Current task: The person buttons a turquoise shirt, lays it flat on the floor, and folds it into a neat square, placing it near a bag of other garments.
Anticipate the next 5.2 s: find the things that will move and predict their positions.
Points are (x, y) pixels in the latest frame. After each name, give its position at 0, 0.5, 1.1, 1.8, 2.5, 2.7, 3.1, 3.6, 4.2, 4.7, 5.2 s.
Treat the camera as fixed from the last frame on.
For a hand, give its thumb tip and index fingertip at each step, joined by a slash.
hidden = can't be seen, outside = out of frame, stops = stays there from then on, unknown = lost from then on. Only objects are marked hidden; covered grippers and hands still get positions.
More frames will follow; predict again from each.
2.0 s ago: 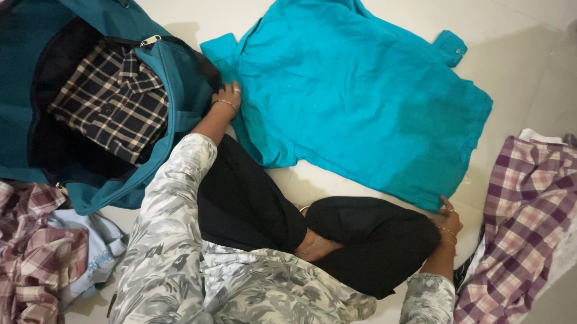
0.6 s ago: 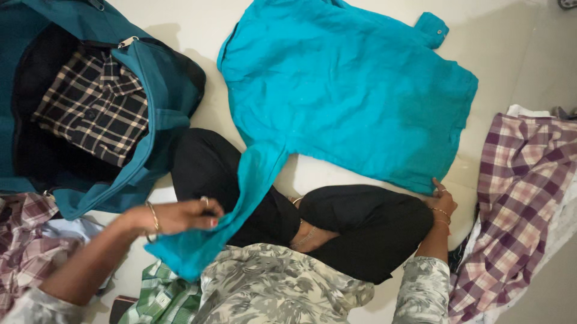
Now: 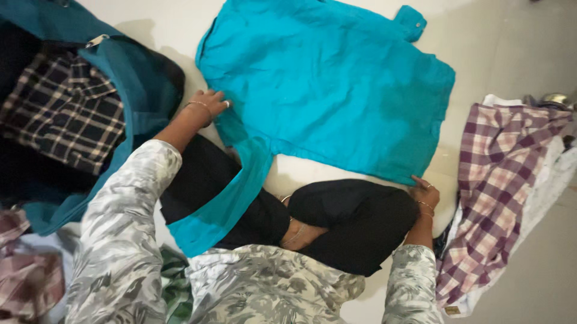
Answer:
turquoise long-sleeved shirt: (323, 90) (314, 91) (325, 89) (319, 93) (312, 88) (310, 91) (310, 101) (309, 97) (303, 92) (308, 95) (311, 95)
left hand: (210, 114)/(227, 103) (197, 143)/(220, 118) (207, 123)/(217, 116) (202, 120)/(211, 115) (196, 96)/(193, 92) (195, 95)/(190, 89) (194, 104)/(196, 94) (197, 48)/(181, 33) (207, 20)/(194, 31) (234, 19)/(218, 7) (225, 6)/(223, 6)
right hand: (408, 183)/(413, 169) (418, 178)/(426, 169) (426, 171)/(430, 169) (409, 177)/(417, 169) (416, 169)/(418, 170) (414, 167)/(418, 169) (411, 166)/(424, 167) (417, 135)/(430, 127) (411, 79)/(421, 75) (409, 88)/(422, 70) (402, 82)/(425, 73)

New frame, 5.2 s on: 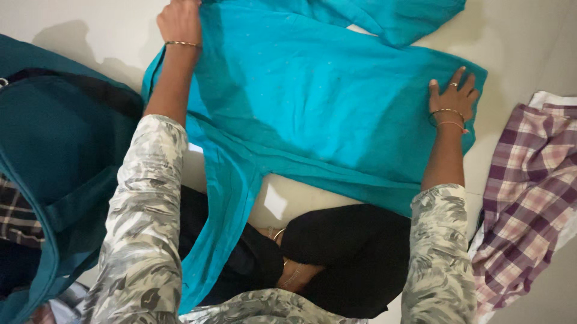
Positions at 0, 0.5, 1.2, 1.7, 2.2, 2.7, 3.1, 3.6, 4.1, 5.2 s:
turquoise long-sleeved shirt: (316, 103) (330, 120) (320, 125) (312, 117) (322, 119) (313, 115) (307, 120) (311, 115) (300, 117) (315, 118)
left hand: (194, 5)/(191, 5) (170, 127)/(188, 113) (178, 137)/(185, 131) (178, 113)/(172, 109) (188, 114)/(181, 110) (182, 112)/(181, 108) (181, 108)/(181, 105) (181, 104)/(179, 101) (173, 123)/(165, 113) (177, 123)/(169, 111)
right hand: (432, 84)/(463, 69) (382, 189)/(392, 162) (430, 197)/(440, 192) (432, 174)/(444, 172) (291, 242)/(286, 230) (220, 276)/(209, 277) (342, 201)/(340, 195) (357, 185)/(361, 183) (437, 178)/(465, 168) (452, 171)/(466, 172)

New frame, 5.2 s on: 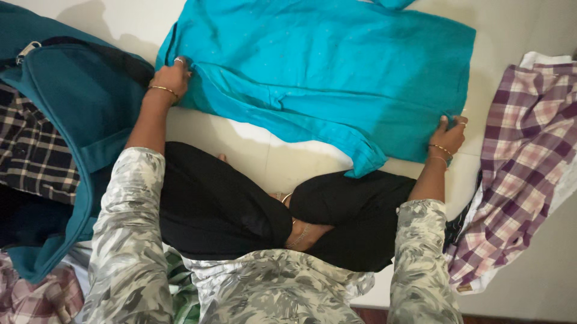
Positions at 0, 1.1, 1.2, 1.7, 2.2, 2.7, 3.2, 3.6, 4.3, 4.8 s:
turquoise long-sleeved shirt: (316, 70) (309, 69) (310, 70) (308, 71) (307, 71) (304, 71) (307, 74) (308, 72) (306, 69) (311, 71)
left hand: (189, 72)/(182, 63) (204, 68)/(209, 66) (202, 68)/(208, 68) (221, 85)/(212, 79) (240, 107)/(249, 78) (239, 94)/(245, 75) (259, 121)/(257, 71) (250, 90)/(239, 66) (238, 85)/(230, 70) (289, 111)/(282, 78)
right hand: (443, 115)/(455, 116) (382, 124)/(374, 114) (373, 134)/(371, 117) (366, 134)/(375, 121) (368, 143)/(375, 125) (393, 160)/(398, 137) (408, 163)/(415, 131) (425, 135)/(431, 130) (427, 130)/(433, 127) (430, 130)/(435, 130)

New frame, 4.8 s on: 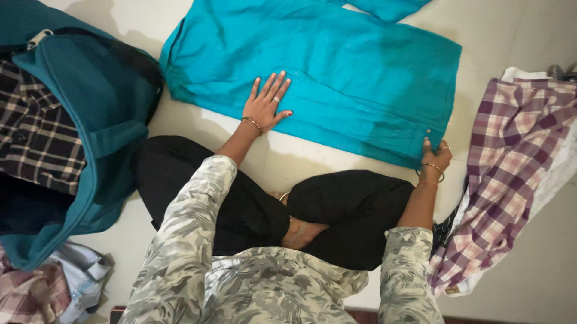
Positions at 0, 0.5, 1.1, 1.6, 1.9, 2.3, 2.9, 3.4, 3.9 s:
left hand: (292, 114)/(287, 81) (278, 102)/(266, 73) (209, 98)/(200, 87) (206, 92)/(193, 82) (205, 98)/(190, 84) (202, 101)/(186, 87) (203, 104)/(190, 90) (206, 105)/(192, 88) (304, 110)/(302, 84)
right hand: (425, 139)/(429, 140) (422, 138)/(431, 140) (423, 137)/(439, 139) (425, 135)/(441, 137) (428, 135)/(443, 135) (434, 134)/(449, 131) (430, 136)/(444, 136) (431, 139)/(445, 140) (337, 104)/(352, 85)

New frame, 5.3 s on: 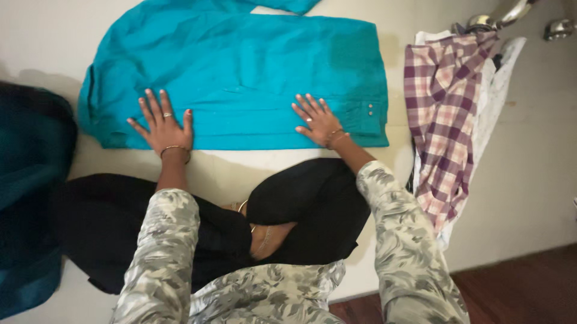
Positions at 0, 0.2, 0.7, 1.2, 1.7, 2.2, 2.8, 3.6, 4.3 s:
left hand: (188, 109)/(161, 90) (187, 108)/(159, 88) (178, 105)/(145, 90) (242, 113)/(240, 87) (256, 120)/(255, 94) (256, 127)/(244, 98) (232, 78)/(226, 53) (216, 56)/(207, 28) (215, 55)/(203, 25)
right hand: (297, 130)/(295, 104) (330, 129)/(331, 104) (340, 124)/(360, 99) (289, 129)/(295, 98) (342, 115)/(347, 91) (354, 127)/(366, 106) (249, 82)/(246, 62) (232, 68)/(234, 38) (348, 50)/(369, 32)

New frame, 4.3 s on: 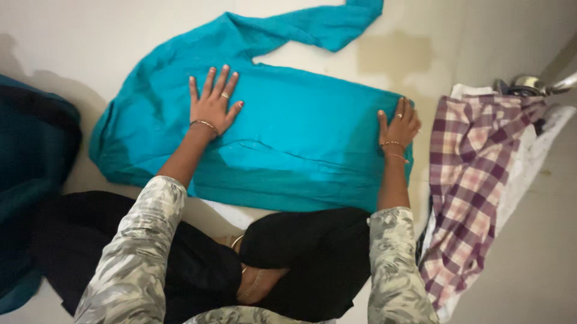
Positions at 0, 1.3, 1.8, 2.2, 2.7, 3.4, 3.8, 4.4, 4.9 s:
turquoise long-sleeved shirt: (254, 133) (253, 150) (266, 165) (256, 167) (250, 167) (256, 160) (254, 156) (240, 155) (229, 160)
left hand: (242, 101)/(235, 70) (161, 75)/(150, 70) (160, 134)/(154, 124) (169, 133)/(157, 123) (168, 133)/(157, 127) (157, 112)/(162, 95) (184, 106)/(177, 98) (189, 128)/(186, 115) (188, 135)/(190, 115)
right hand: (378, 110)/(402, 95) (390, 137)/(393, 132) (382, 161)/(379, 161) (331, 164)/(326, 152) (262, 157)/(267, 136) (253, 154)/(257, 139) (289, 107)/(294, 95) (324, 61)/(323, 53) (337, 120)/(353, 98)

